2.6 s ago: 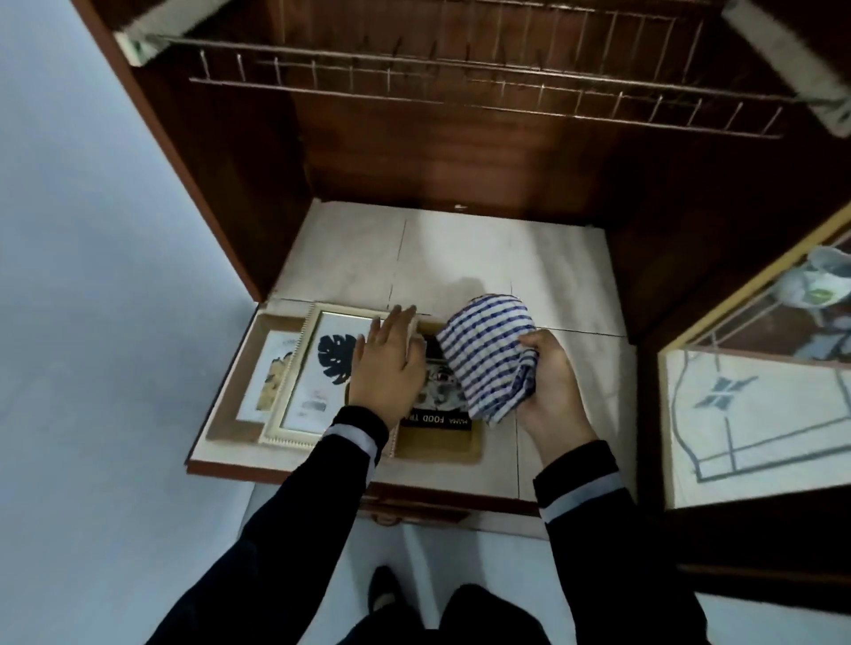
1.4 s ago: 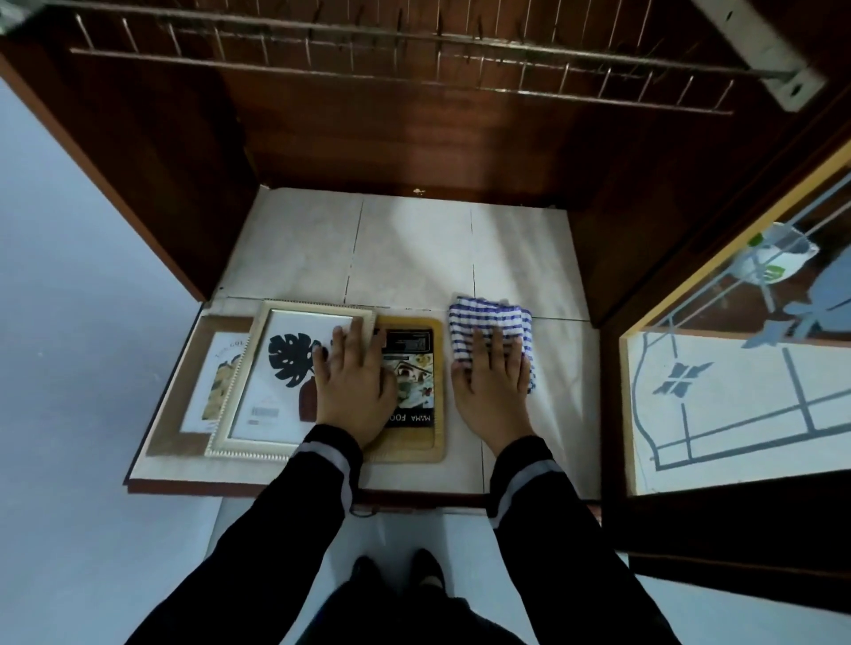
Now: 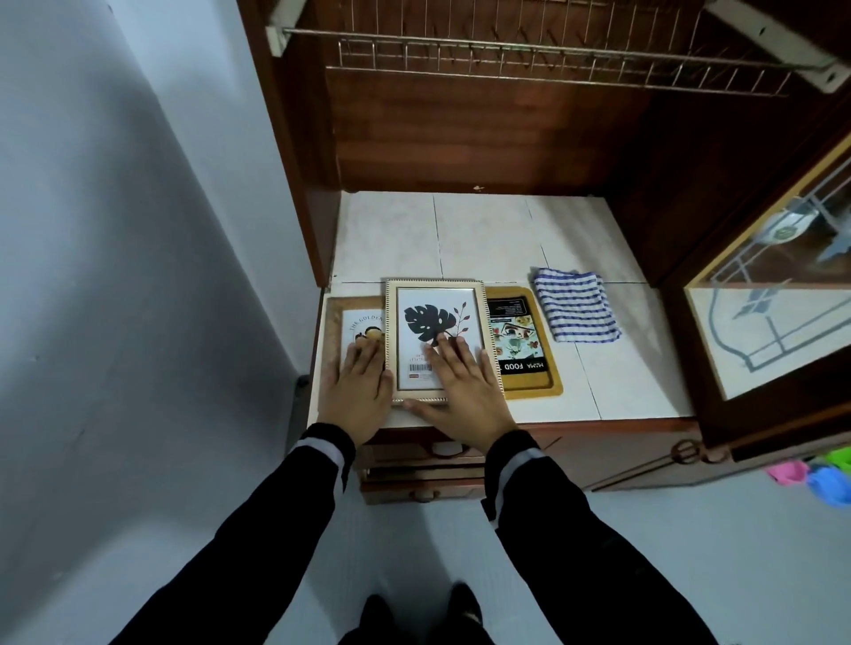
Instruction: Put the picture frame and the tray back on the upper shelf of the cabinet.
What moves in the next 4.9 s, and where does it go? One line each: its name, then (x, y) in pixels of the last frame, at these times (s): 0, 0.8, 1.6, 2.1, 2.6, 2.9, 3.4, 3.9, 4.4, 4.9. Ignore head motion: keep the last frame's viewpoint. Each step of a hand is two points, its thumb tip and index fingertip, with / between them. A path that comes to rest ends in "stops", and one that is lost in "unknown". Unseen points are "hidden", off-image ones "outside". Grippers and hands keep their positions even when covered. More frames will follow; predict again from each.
cream picture frame with leaf print: (440, 340) (460, 343) (473, 367) (486, 395) (557, 457) (660, 551) outside outside outside outside
brown picture frame with yellow print: (359, 346) (367, 353) (356, 398) (352, 401) (412, 456) (514, 532) outside outside outside outside
left hand: (387, 368)/(382, 337) (393, 384)/(384, 342) (362, 471)/(375, 397) (344, 457)/(376, 407) (390, 503)/(440, 461) (469, 594)/(542, 547) outside outside outside outside
right hand: (402, 400)/(428, 338) (433, 409)/(449, 343) (458, 454)/(466, 380) (501, 449)/(473, 406) (583, 527)/(554, 478) outside/(668, 592) outside outside outside outside

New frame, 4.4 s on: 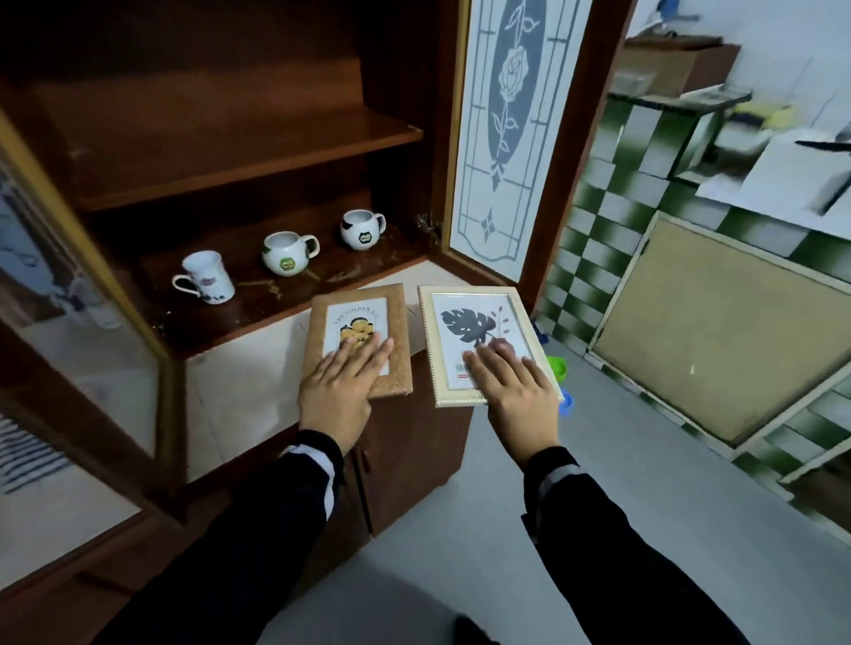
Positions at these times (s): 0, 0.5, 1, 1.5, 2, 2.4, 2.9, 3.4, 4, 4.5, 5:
cream picture frame with leaf print: (484, 343) (432, 230) (354, 165) (303, 149) (281, 147) (274, 132) stops
brown picture frame with yellow print: (358, 342) (316, 257) (220, 191) (173, 185) (162, 171) (159, 156) (150, 151) stops
left hand: (350, 408)/(383, 349) (325, 301)/(342, 255) (242, 253)/(252, 186) (202, 248)/(209, 188) (180, 193)/(192, 146) (226, 166)/(192, 143) (213, 158)/(182, 138) (202, 164)/(170, 153) (196, 163)/(168, 164) (195, 166)/(166, 170) (205, 186)/(154, 147)
right hand: (491, 377)/(475, 358) (456, 267)/(435, 236) (381, 211)/(357, 173) (335, 193)/(300, 162) (312, 189)/(274, 156) (257, 166)/(257, 137) (248, 147)/(266, 145) (248, 142)/(267, 139) (251, 145)/(267, 138) (257, 142)/(270, 137) (273, 176)/(277, 135)

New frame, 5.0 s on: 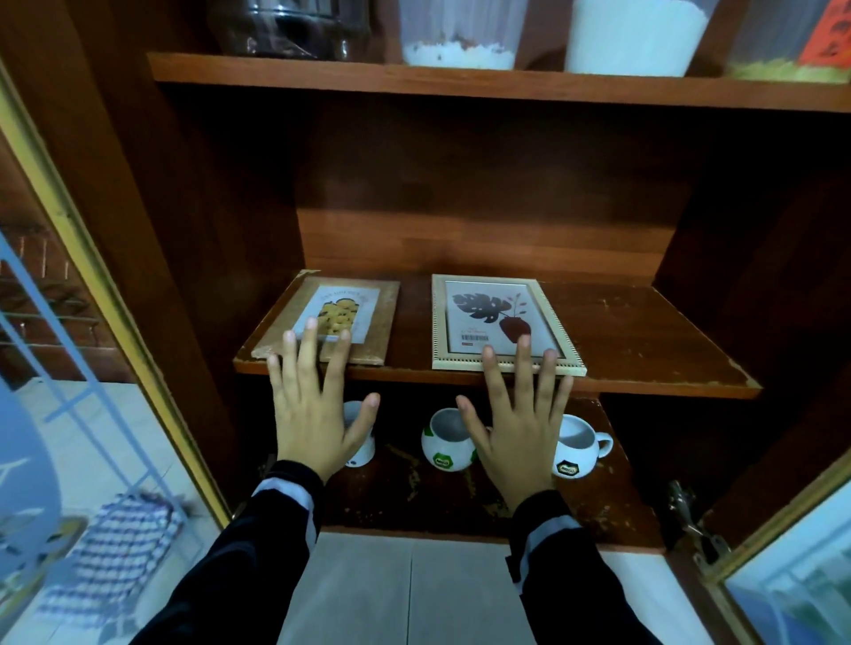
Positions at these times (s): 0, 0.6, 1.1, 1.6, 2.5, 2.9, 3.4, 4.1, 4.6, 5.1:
left hand: (371, 380)/(337, 323) (367, 383)/(340, 330) (367, 383)/(343, 331) (361, 397)/(334, 338) (356, 608)/(358, 562) outside outside unknown
right hand: (464, 390)/(495, 342) (462, 389)/(489, 341) (469, 384)/(489, 342) (472, 393)/(491, 344) (442, 614)/(466, 548) outside outside unknown

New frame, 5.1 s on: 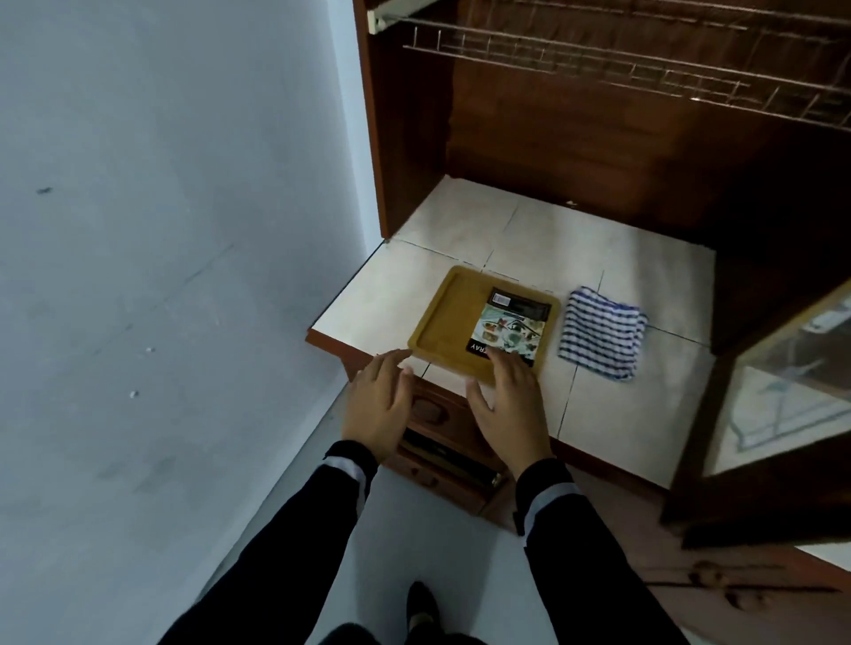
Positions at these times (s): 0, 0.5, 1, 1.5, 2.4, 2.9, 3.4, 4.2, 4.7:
yellow wooden food tray with label: (484, 326) (484, 326) (491, 328) (500, 335) (519, 339) (503, 353) (495, 386) outside outside
left hand: (405, 364)/(410, 353) (419, 335)/(422, 319) (418, 330)/(426, 312) (416, 329)/(436, 314) (429, 323)/(447, 314) (405, 332)/(427, 320) (392, 347)/(411, 338) (487, 571)/(515, 551) outside
right hand: (469, 379)/(489, 351) (465, 355)/(487, 333) (439, 354)/(481, 329) (434, 365)/(485, 336) (471, 383)/(501, 344) (461, 392)/(486, 356) (469, 437)/(478, 386) outside outside

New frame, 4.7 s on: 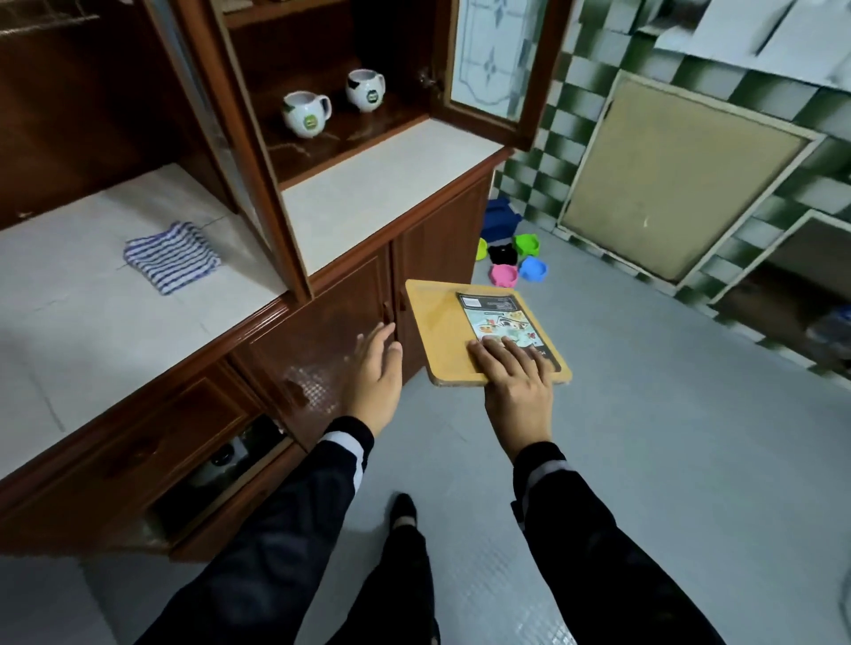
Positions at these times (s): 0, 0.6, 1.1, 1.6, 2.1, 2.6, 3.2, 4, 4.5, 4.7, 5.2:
yellow wooden food tray with label: (484, 331) (509, 198) (478, 121) (438, 26) outside outside stops
left hand: (391, 343)/(396, 322) (431, 189)/(432, 179) (421, 104)/(415, 100) (402, 11)/(388, 7) outside outside outside outside stops
right hand: (497, 367)/(480, 340) (516, 215)/(506, 195) (487, 137)/(481, 109) (466, 39)/(454, 9) outside outside outside outside outside outside outside

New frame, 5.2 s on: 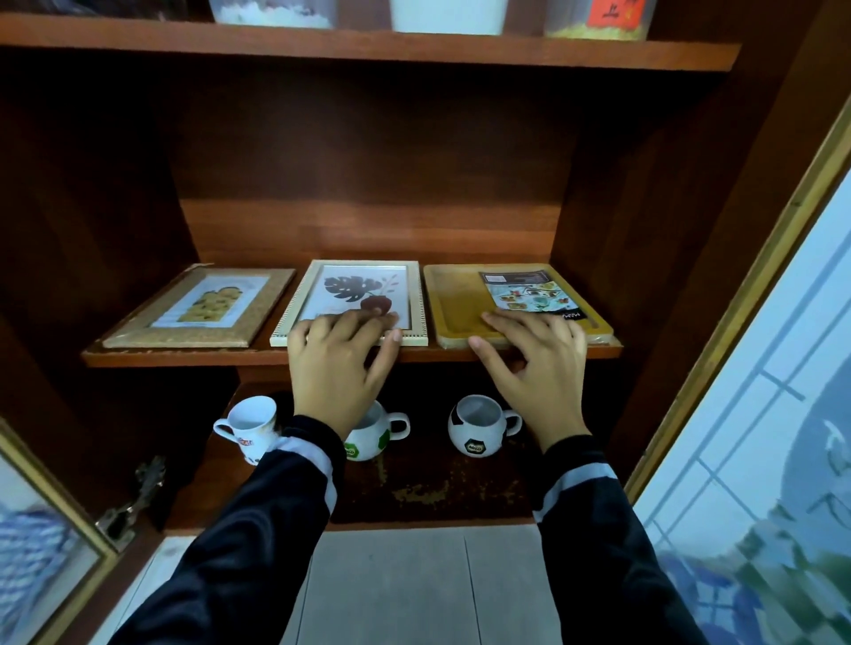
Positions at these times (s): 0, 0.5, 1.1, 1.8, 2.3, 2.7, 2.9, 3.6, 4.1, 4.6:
cream picture frame with leaf print: (356, 301) (357, 299) (349, 299) (349, 297) (349, 297) (344, 296) stops
brown picture frame with yellow print: (207, 306) (207, 306) (207, 306) (207, 306) (207, 306) (205, 303) (204, 302) (201, 302) (197, 302) (189, 301)
left hand: (388, 324)/(376, 319) (386, 323)/(379, 317) (379, 322)/(375, 317) (384, 328)/(378, 312) (263, 329)/(260, 312) (240, 331)/(256, 317) (238, 330)/(255, 318) (236, 330)/(252, 317) (233, 330)/(249, 314) (227, 330)/(247, 316)
right hand: (475, 331)/(487, 315) (469, 329)/(483, 317) (463, 331)/(475, 318) (470, 327)/(480, 315) (325, 330)/(345, 299) (297, 336)/(312, 317) (297, 338)/(308, 318) (293, 339)/(306, 320) stops

